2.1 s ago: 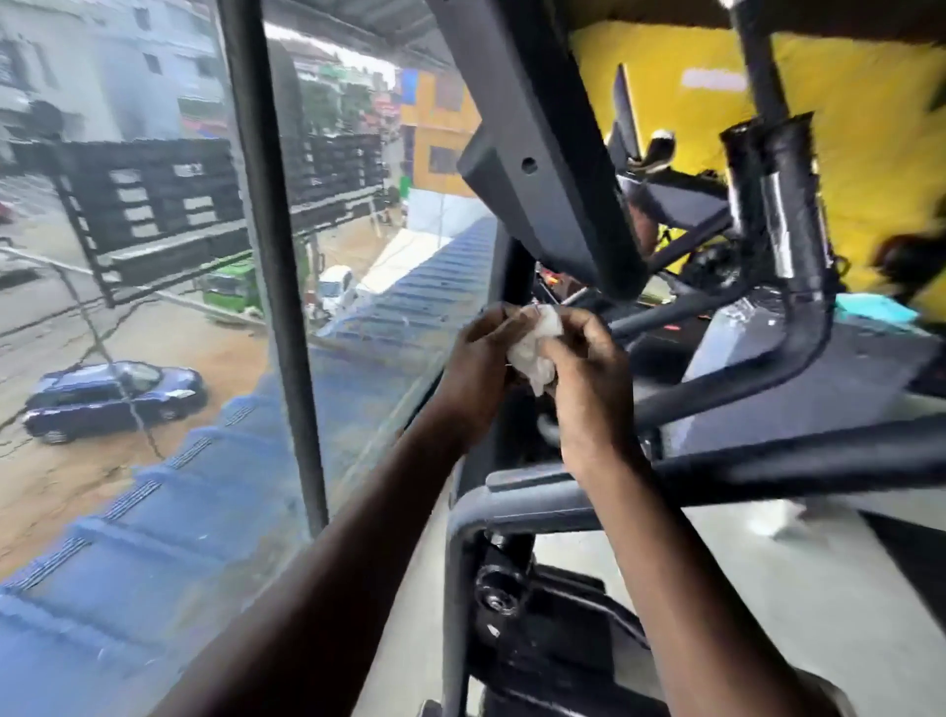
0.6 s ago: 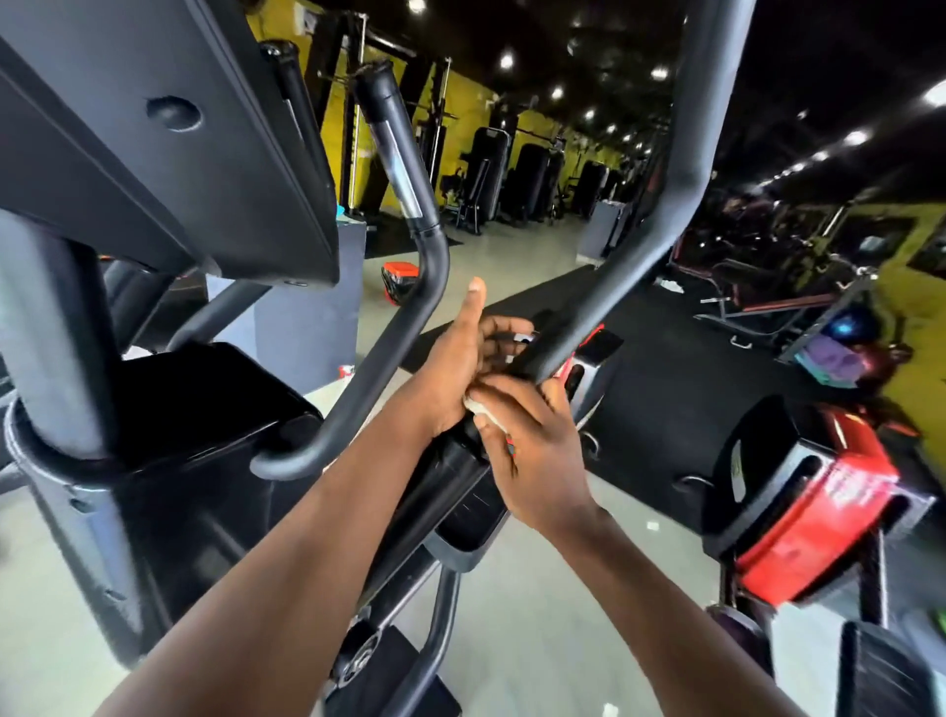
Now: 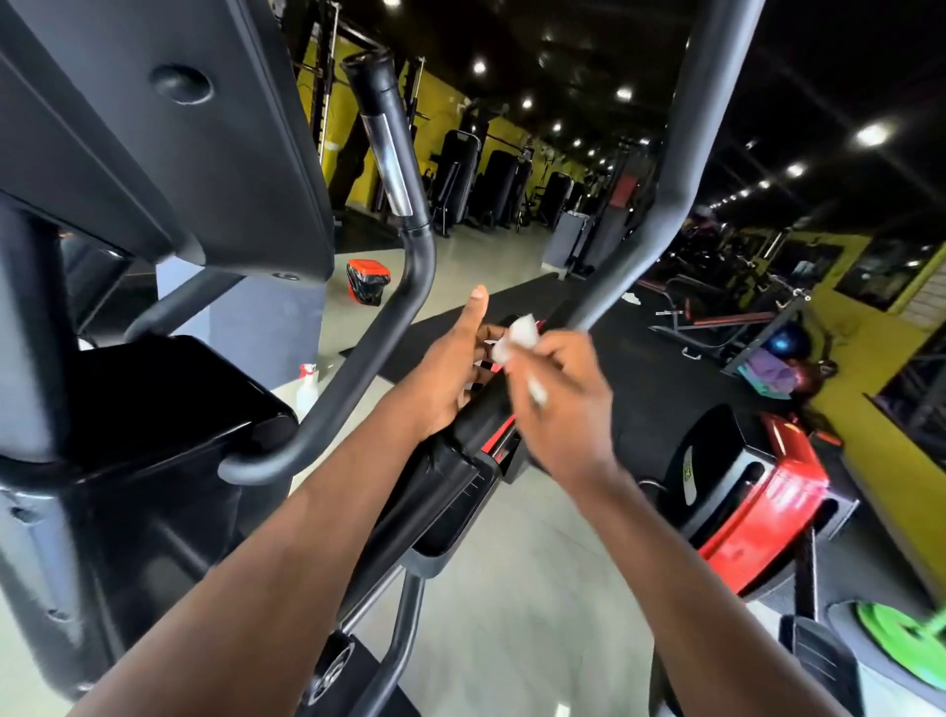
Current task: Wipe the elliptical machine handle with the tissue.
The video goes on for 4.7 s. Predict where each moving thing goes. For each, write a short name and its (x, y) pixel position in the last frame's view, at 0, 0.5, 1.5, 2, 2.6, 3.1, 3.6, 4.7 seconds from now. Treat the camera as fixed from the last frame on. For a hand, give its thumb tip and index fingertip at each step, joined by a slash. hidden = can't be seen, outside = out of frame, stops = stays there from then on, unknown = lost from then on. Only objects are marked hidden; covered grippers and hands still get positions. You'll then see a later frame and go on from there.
white tissue: (520, 347) (535, 368) (633, 235) (650, 231) (693, 149) (672, 180) (685, 169) outside
left hand: (482, 288)/(524, 347) (534, 268)/(558, 332) (618, 187)/(645, 233) (631, 138)/(671, 176) (653, 82)/(672, 124) (704, 41)/(699, 117) outside/(685, 50) outside
right hand: (530, 348)/(525, 338) (539, 384)/(523, 363) (641, 258)/(628, 227) (659, 248)/(631, 222) (698, 156)/(680, 144) (686, 212)/(657, 194) (701, 187)/(663, 176) outside

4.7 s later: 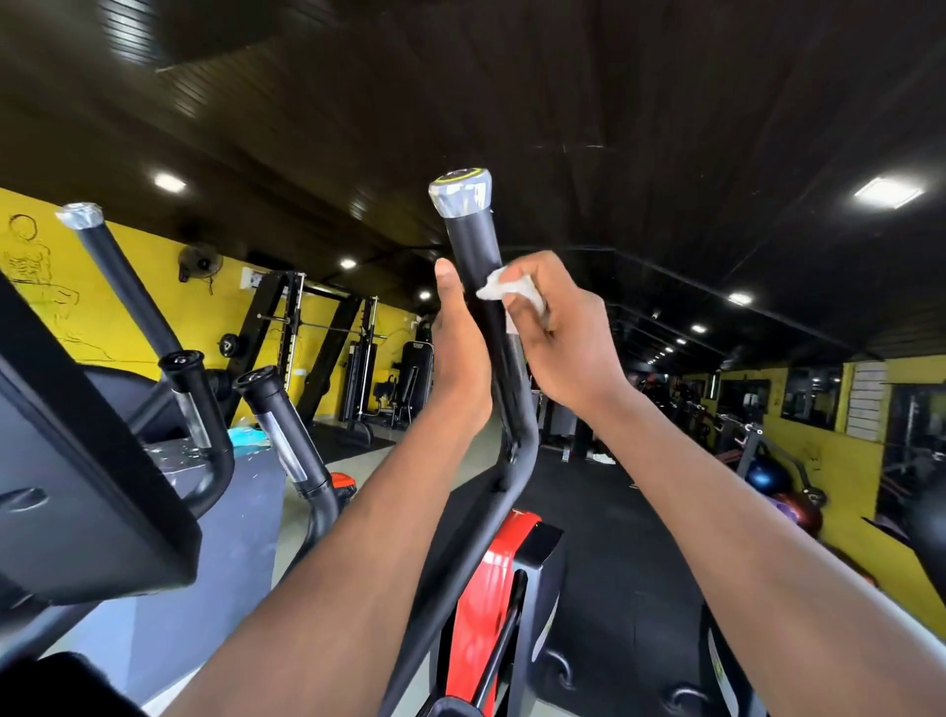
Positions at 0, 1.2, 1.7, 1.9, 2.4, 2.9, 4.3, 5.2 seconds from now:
white tissue: (513, 293) (502, 217) (472, 255) (461, 200) (469, 151) (477, 156) (518, 458) (468, 539)
left hand: (447, 252)/(506, 277) (449, 218)/(516, 234) (427, 209)/(511, 229) (433, 191)/(503, 211) (436, 207)/(507, 215) (449, 242)/(498, 240) (489, 431)/(514, 432) (415, 508)/(470, 537)
right hand: (516, 306)/(504, 288) (509, 217)/(490, 215) (473, 255)/(459, 260) (484, 216)/(459, 178) (477, 157)/(446, 176) (490, 164)/(451, 210) (529, 469)/(505, 457) (467, 559)/(437, 538)

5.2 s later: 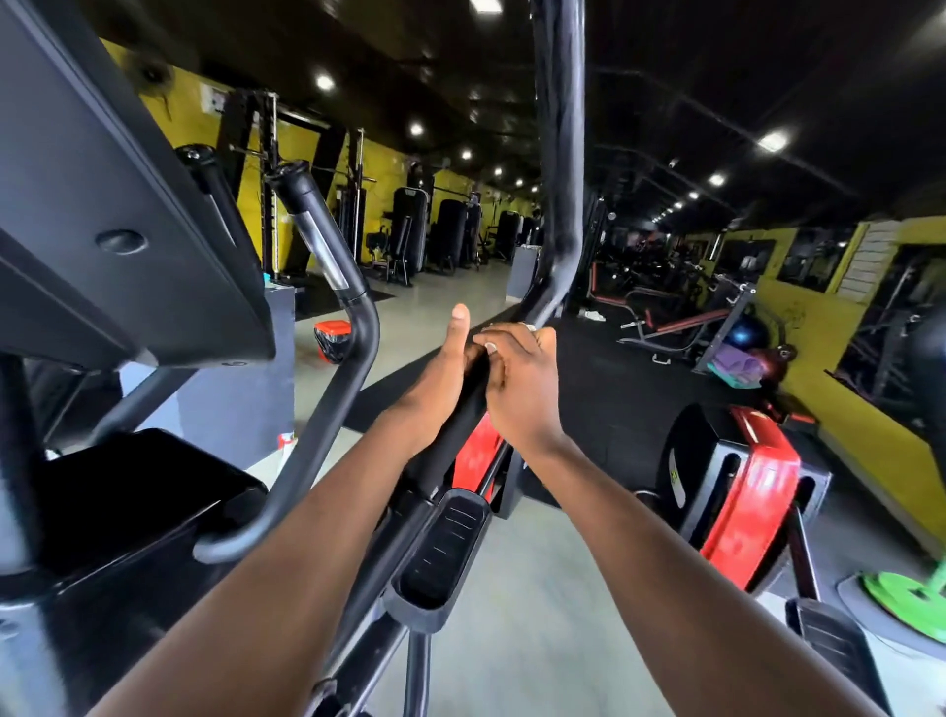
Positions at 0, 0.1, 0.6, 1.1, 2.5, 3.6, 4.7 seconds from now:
white tissue: (510, 337) (506, 346) (496, 332) (469, 408) (595, 376) (435, 293) (344, 220)
left hand: (466, 302)/(507, 340) (456, 317)/(495, 355) (424, 351)/(473, 398) (413, 349)/(466, 393) (589, 362)/(588, 366) (438, 294)/(445, 290) (405, 185)/(340, 186)
right hand: (510, 352)/(479, 338) (498, 368)/(469, 354) (519, 339)/(500, 315) (457, 429)/(432, 414) (603, 369)/(598, 363) (433, 297)/(431, 292) (342, 210)/(342, 203)

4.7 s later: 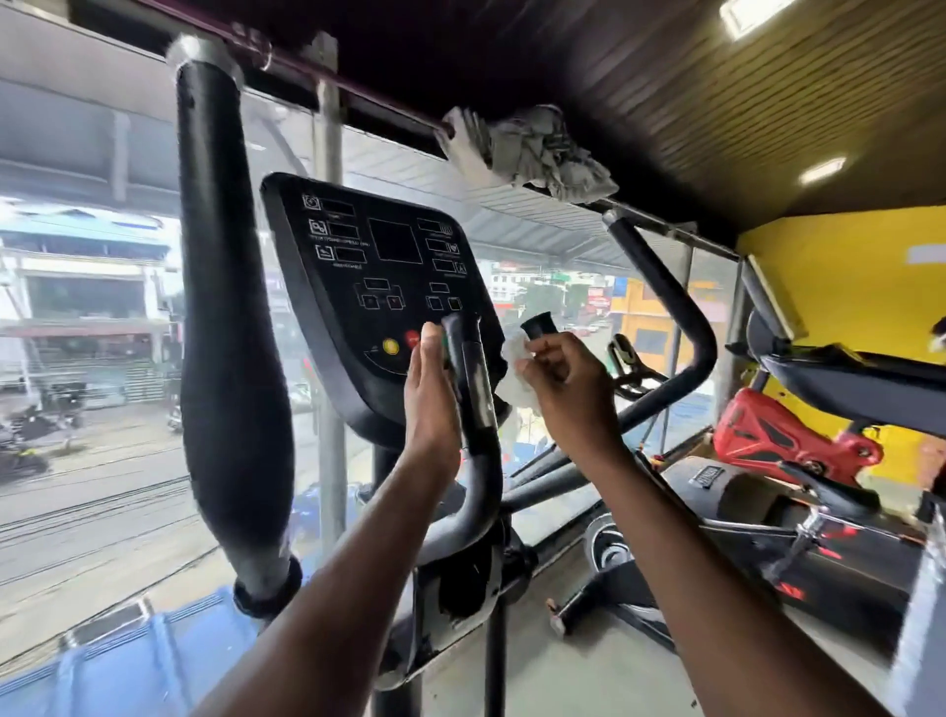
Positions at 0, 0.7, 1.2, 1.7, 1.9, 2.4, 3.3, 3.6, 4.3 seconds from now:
white tissue: (517, 370) (440, 321) (483, 351) (446, 341) (435, 327) (457, 384) (494, 413) (485, 453) (487, 455)
left hand: (443, 321)/(462, 329) (430, 343)/(466, 338) (424, 350)/(450, 347) (409, 361)/(466, 356) (397, 356)/(452, 352) (401, 340)/(442, 341) (411, 418)/(461, 425) (424, 422)/(477, 433) (440, 432)/(484, 452)
right hand: (519, 359)/(522, 351) (446, 342)/(447, 344) (476, 322)/(463, 353) (461, 357)/(452, 339) (445, 348)/(441, 341) (458, 401)/(457, 378) (497, 409)/(478, 433) (481, 478)/(491, 438) (498, 481)/(501, 445)

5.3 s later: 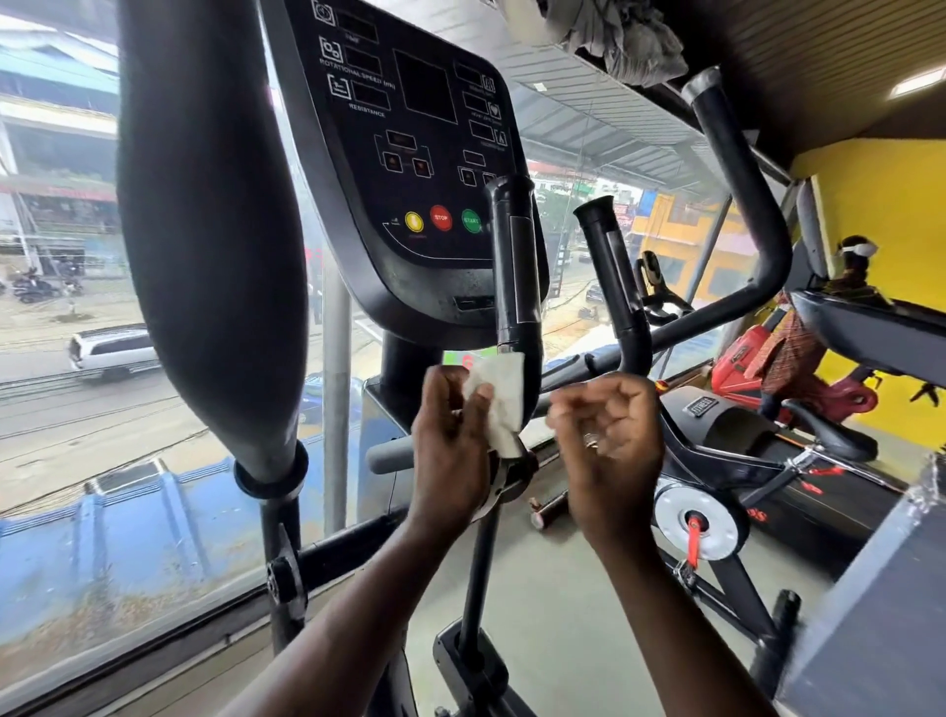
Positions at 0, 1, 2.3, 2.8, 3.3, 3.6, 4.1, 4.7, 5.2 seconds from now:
white tissue: (498, 395) (457, 420) hidden hidden hidden hidden (394, 428) hidden hidden
left hand: (488, 386)/(482, 390) (447, 428)/(460, 405) (413, 430)/(433, 426) (382, 433)/(405, 440) (369, 439)/(396, 439) (370, 431)/(405, 440) (378, 427)/(413, 435) (394, 437)/(412, 428) (495, 410)/(497, 382)
right hand: (555, 401)/(586, 390) (527, 368)/(483, 379) (524, 380)/(476, 417) (524, 382)/(469, 425) (524, 384)/(469, 424) (522, 385)/(468, 426) (519, 387)/(466, 425) (522, 387)/(468, 427) (528, 413)/(532, 407)

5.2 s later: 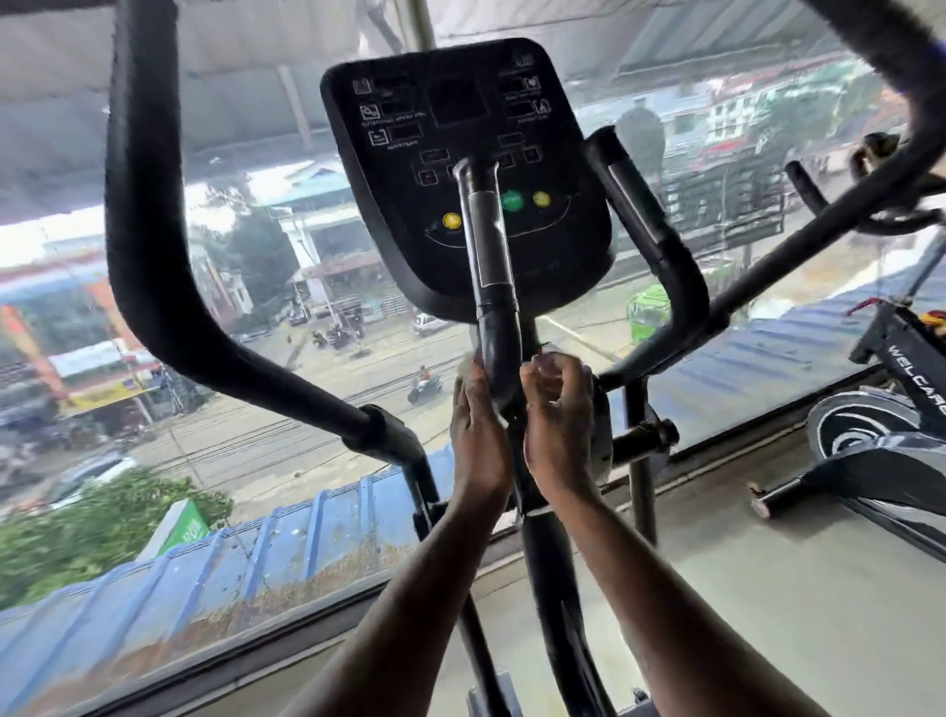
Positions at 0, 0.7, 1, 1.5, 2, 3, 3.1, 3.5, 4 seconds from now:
white tissue: hidden (485, 307) (496, 280) (480, 179) (505, 167) (513, 251) (518, 281) (528, 328) (525, 362)
left hand: (472, 367)/(489, 344) (462, 292)/(452, 262) (441, 254)/(452, 230) (444, 191)/(510, 187) (449, 189)/(456, 193) (475, 203)/(477, 215) (489, 216)/(490, 229) (504, 264)/(508, 281) (497, 296)/(523, 316)
right hand: (522, 367)/(528, 362) (486, 339)/(481, 305) (526, 288)/(504, 260) (487, 194)/(488, 159) (499, 170)/(468, 201) (500, 254)/(481, 280) (504, 280)/(497, 307) (526, 325)/(496, 339) (532, 371)/(523, 345)

